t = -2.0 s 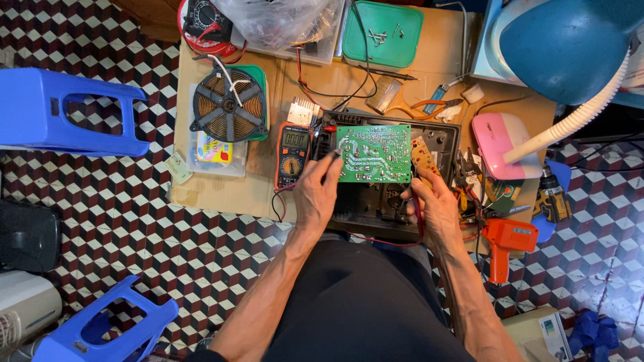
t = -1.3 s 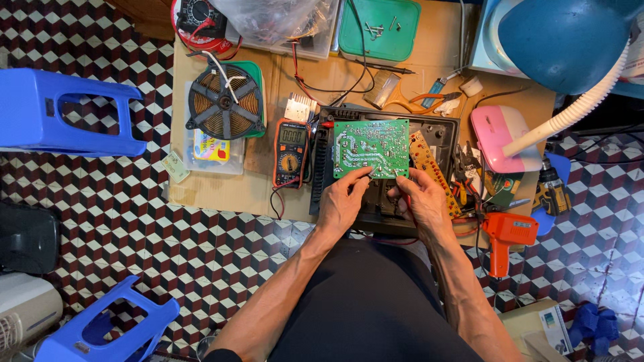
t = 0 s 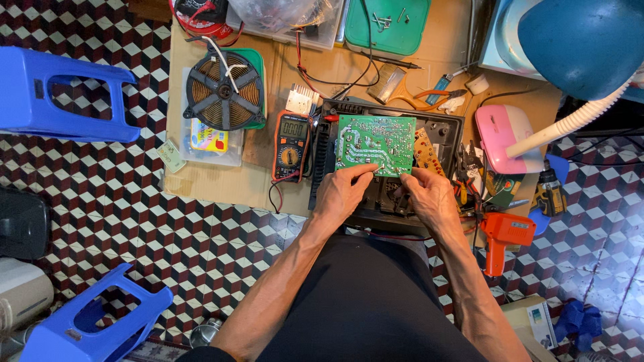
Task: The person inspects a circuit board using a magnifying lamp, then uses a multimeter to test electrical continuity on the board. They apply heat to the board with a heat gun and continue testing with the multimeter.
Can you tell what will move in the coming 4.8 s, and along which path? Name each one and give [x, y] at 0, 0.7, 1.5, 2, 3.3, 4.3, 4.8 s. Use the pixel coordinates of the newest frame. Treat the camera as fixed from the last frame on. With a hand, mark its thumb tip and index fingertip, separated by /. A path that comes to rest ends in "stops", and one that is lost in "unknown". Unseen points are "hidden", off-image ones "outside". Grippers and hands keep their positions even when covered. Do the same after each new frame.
right hand: [404, 175]/[399, 175] [404, 174]/[402, 176] [401, 175]/[401, 183] [404, 175]/[404, 174] [405, 175]/[405, 174] [405, 176]/[404, 193] [405, 177]/[403, 194]

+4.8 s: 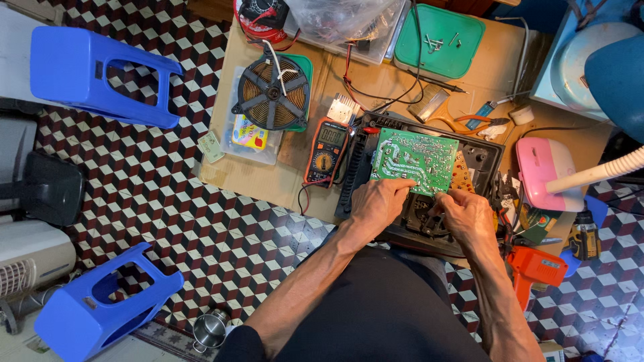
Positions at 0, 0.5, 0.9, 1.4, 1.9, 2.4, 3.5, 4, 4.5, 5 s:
red multimeter probe: [443, 212] [443, 212] [442, 210] [442, 210] [442, 211] [442, 210] [442, 210] [442, 210] [442, 212] [423, 211]
left hand: [408, 189]/[414, 184] [407, 188]/[413, 183] [406, 186]/[412, 181] [406, 186]/[413, 180] [407, 186]/[413, 181] [407, 187]/[413, 182] [406, 186]/[414, 181] [407, 187]/[413, 182] [408, 188]/[413, 182] [372, 189]/[377, 176]
right hand: [442, 195]/[436, 211] [442, 193]/[436, 208] [441, 192]/[436, 203] [440, 191]/[436, 204] [441, 192]/[436, 204] [441, 191]/[436, 207] [441, 192]/[436, 207] [442, 193]/[437, 206] [441, 193]/[437, 209] [426, 192]/[413, 190]

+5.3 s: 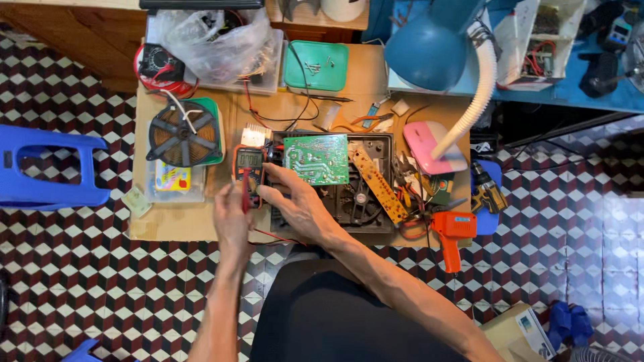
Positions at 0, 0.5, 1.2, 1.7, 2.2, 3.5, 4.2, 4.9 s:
green circuit board: [316, 160] [316, 160] [313, 155] [312, 159] [310, 162] [355, 160] [359, 156] [351, 149]
orange-red soldering gun: [453, 230] [448, 224] [465, 226] [488, 240] [397, 193] [410, 169] [414, 169] [383, 191]
red multimeter probe: [245, 191] [213, 169] stops
black multimeter probe: [234, 187] [205, 178] [202, 172] stops
left hand: [238, 192]/[241, 189] [242, 182]/[227, 173] [275, 166]/[276, 167] [287, 176]/[287, 172] [286, 167]/[293, 170] [343, 134]/[349, 143] [357, 163]/[351, 160] [337, 155]/[344, 155]
right hand: [270, 190]/[269, 170] [439, 236]/[456, 231] [445, 245]/[455, 248] [447, 233]/[463, 231] [366, 201]/[396, 180] [379, 179]/[390, 169] [382, 178]/[391, 168] [363, 204]/[367, 181]

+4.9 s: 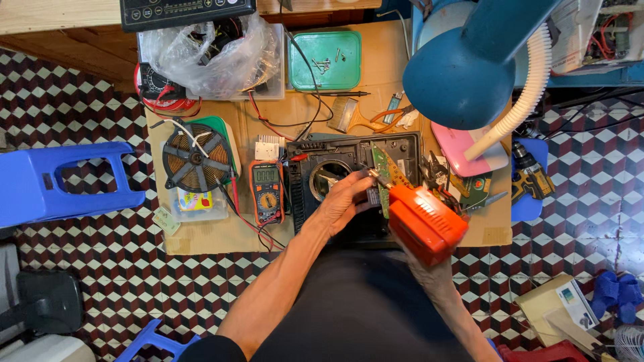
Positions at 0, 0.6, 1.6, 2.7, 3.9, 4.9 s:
green circuit board: [385, 181] [359, 171] [340, 171] [355, 173] [360, 178] [354, 177]
orange-red soldering gun: [425, 222] [431, 223] [382, 215] [412, 218] [383, 248] [422, 233]
left hand: [369, 178]/[377, 171] [336, 173]/[349, 158] [319, 179]/[327, 162] [334, 179]/[343, 163] [328, 177]/[351, 167] [330, 181]/[343, 170]
right hand: [401, 234]/[405, 211] [404, 242]/[394, 228] [368, 234]/[369, 204] [387, 237]/[382, 213] [379, 250]/[383, 230] [393, 249]/[384, 236]

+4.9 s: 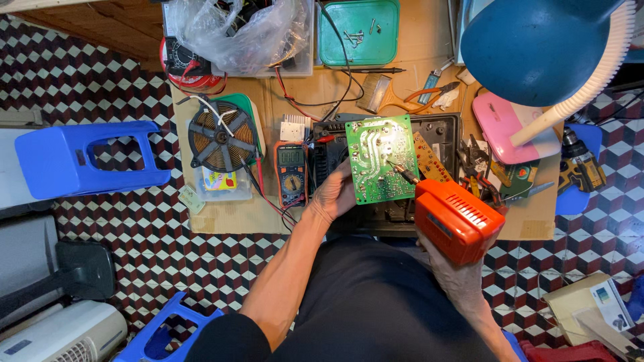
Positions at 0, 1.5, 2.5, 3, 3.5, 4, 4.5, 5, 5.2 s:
green circuit board: [382, 159] [377, 163] [397, 162] [405, 163] [402, 163] [397, 166] [394, 164] [385, 169] [371, 170]
orange-red soldering gun: [456, 220] [441, 218] [477, 226] [481, 225] [475, 225] [470, 226] [467, 227] [460, 219] [450, 215]
left hand: [357, 162]/[370, 151] [359, 168]/[365, 155] [375, 160]/[387, 156] [383, 157]/[394, 156] [384, 156]/[394, 153] [389, 167]/[393, 160] [386, 165]/[391, 158] [353, 156]/[371, 153] [337, 157]/[358, 153]
right hand: [421, 236]/[414, 222] [411, 236]/[413, 212] [434, 229]/[463, 200] [518, 230]/[464, 205] [436, 233]/[462, 205] [429, 239]/[451, 212] [428, 242]/[452, 220] [428, 240]/[419, 224] [426, 237]/[413, 222]

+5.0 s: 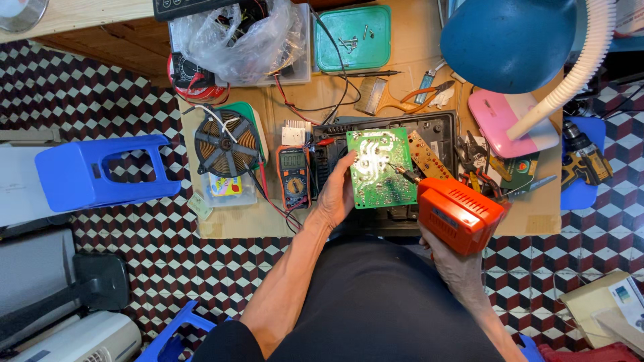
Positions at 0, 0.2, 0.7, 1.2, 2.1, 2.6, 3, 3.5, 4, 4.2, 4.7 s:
green circuit board: [382, 167] [368, 169] stops
orange-red soldering gun: [459, 214] [448, 210] [437, 203] [434, 201] [427, 202] [424, 206] [422, 206] [423, 208] [425, 208] [429, 207] [434, 206]
left hand: [351, 154]/[368, 152] [335, 156]/[356, 152] [334, 161]/[354, 157] [335, 165]/[354, 158] [336, 166]/[349, 160] [345, 176]/[353, 162] [344, 176]/[352, 161] [345, 172]/[353, 157] stops
right hand: [428, 237]/[418, 220] [426, 234]/[411, 218] [403, 223]/[430, 184] [402, 219]/[420, 184] [406, 227]/[401, 204] [402, 223]/[398, 194] [403, 220]/[394, 196] [402, 221]/[398, 196] [404, 221]/[398, 197] [403, 222]/[405, 195] [414, 225]/[400, 208]

